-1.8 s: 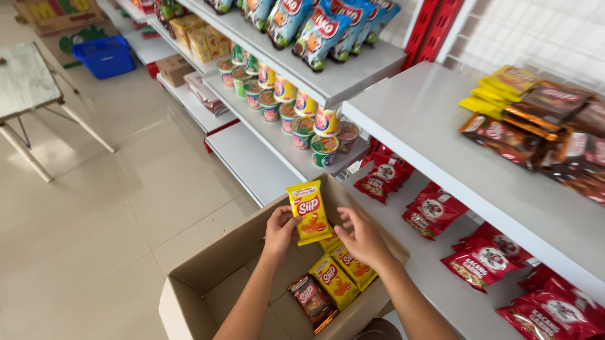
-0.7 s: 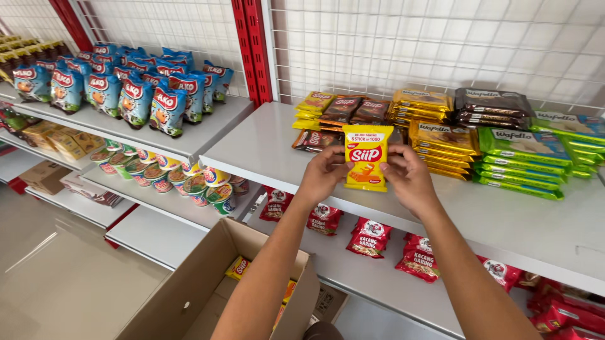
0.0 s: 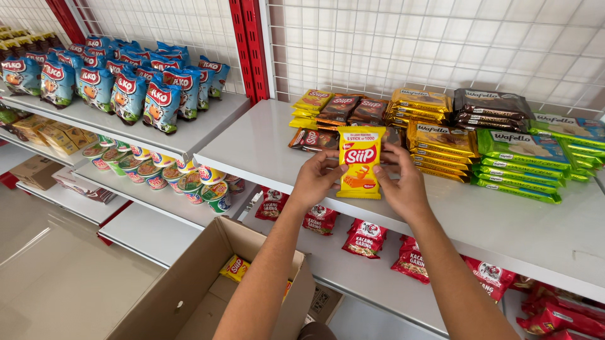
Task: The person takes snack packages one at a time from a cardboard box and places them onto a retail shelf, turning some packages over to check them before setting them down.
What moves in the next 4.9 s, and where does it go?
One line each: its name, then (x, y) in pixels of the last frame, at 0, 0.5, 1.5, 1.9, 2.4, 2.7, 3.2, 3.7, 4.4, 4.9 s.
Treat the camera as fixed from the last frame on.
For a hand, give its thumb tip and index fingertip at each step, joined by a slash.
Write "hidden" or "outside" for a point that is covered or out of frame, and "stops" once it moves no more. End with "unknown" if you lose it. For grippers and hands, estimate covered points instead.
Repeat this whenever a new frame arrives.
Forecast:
yellow Siip snack packet: (360, 162) (365, 157) (366, 158) (360, 151) (386, 156) (365, 155) (299, 144) (255, 127) (279, 117) (284, 115)
left hand: (351, 169)/(346, 155) (358, 177)/(359, 157) (350, 178)/(352, 158) (351, 176)/(348, 155) (371, 188)/(374, 163) (347, 186)/(345, 156) (278, 174)/(270, 149) (239, 139)/(237, 119) (262, 118)/(257, 110) (261, 122)/(263, 118)
right hand: (375, 169)/(384, 150) (359, 183)/(367, 154) (376, 175)/(374, 158) (373, 173)/(384, 157) (378, 175)/(384, 157) (366, 171)/(378, 145) (300, 155)/(319, 134) (289, 168)/(290, 158) (290, 174)/(290, 167) (287, 178)/(288, 168)

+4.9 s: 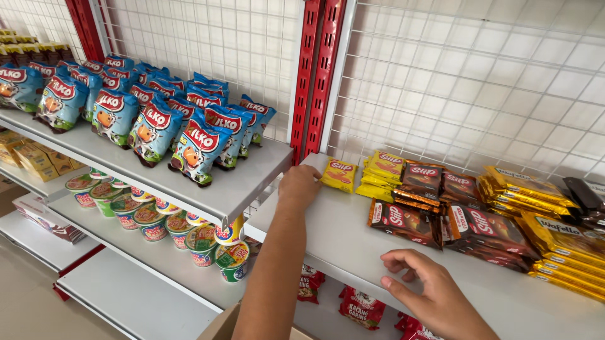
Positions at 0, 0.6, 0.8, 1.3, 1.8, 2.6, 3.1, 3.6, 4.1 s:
left hand: (320, 183)/(321, 178) (319, 182)/(324, 175) (323, 180)/(315, 179) (317, 182)/(312, 182) (347, 207)/(350, 205) outside outside outside outside
right hand: (385, 280)/(381, 261) (385, 284)/(382, 269) (385, 284)/(382, 269) (383, 282)/(381, 269) (379, 281)/(377, 266) outside outside outside outside

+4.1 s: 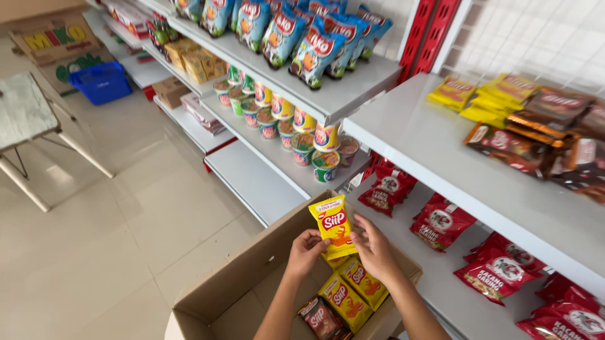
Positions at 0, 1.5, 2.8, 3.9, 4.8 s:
yellow Siip snack packet: (334, 228) (562, 161) (555, 155) (581, 161) (483, 105)
left hand: (328, 240)/(324, 238) (541, 167)/(543, 154) (541, 170)/(540, 154) (543, 197)/(551, 156) (459, 126)/(458, 103)
right hand: (353, 234)/(356, 216) (572, 181)/(595, 167) (564, 188)/(596, 175) (561, 195)/outside (493, 182)/(488, 173)

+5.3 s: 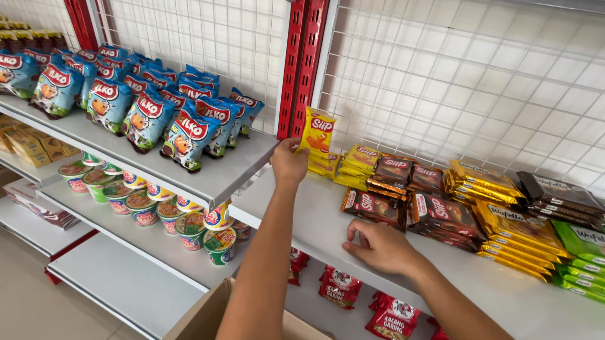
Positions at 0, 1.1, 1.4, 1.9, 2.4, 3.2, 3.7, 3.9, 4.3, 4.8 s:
yellow Siip snack packet: (318, 133) (328, 157) stops
left hand: (307, 152)/(301, 141) (310, 160)/(311, 155) (310, 165)/(308, 160) (311, 158)/(303, 155) (278, 230)/(280, 225) outside outside outside outside outside
right hand: (347, 249)/(351, 242) (342, 238)/(353, 243) (343, 239)/(353, 244) (345, 235)/(355, 241) (348, 243)/(354, 248) outside outside outside outside outside/(249, 322)

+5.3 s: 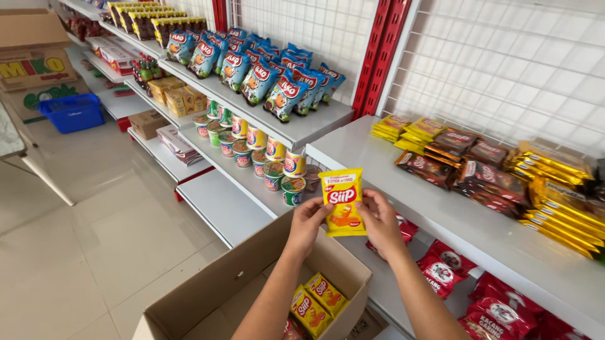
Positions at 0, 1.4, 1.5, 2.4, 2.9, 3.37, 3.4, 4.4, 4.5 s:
yellow Siip snack packet: (343, 202) (450, 180) (449, 180) (462, 179) (460, 178) (458, 170) (459, 171) (441, 167) (426, 161)
left hand: (335, 205)/(333, 200) (436, 176)/(440, 171) (436, 175)/(440, 171) (456, 187)/(457, 174) (449, 188)/(450, 175) (455, 188)/(447, 171) (456, 188)/(448, 171) (416, 176)/(416, 162) (402, 166)/(400, 154)
right hand: (354, 204)/(355, 192) (464, 187)/(463, 182) (465, 187)/(464, 180) (465, 190)/(477, 172) (465, 194)/(478, 173) (443, 201)/(464, 177) (441, 202)/(464, 176) (439, 200)/(454, 170) (430, 202)/(439, 173)

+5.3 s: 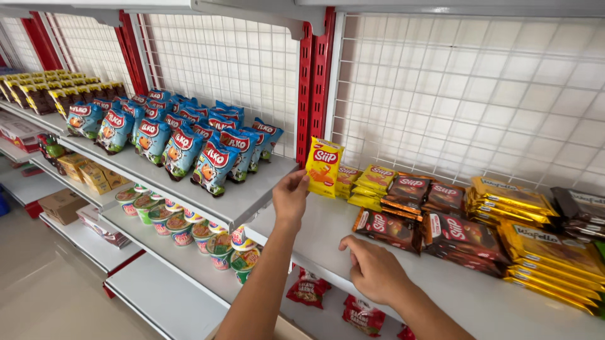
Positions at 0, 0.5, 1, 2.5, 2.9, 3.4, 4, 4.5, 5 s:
yellow Siip snack packet: (323, 167) (340, 169) (341, 168) (336, 175) (336, 175) hidden hidden hidden hidden
left hand: (305, 175)/(306, 172) (323, 168)/(323, 167) (325, 177)/(323, 167) outside outside outside outside outside outside
right hand: (359, 266)/(343, 252) (362, 266)/(347, 255) (361, 266)/(344, 253) (327, 286)/(325, 284) outside outside outside outside outside

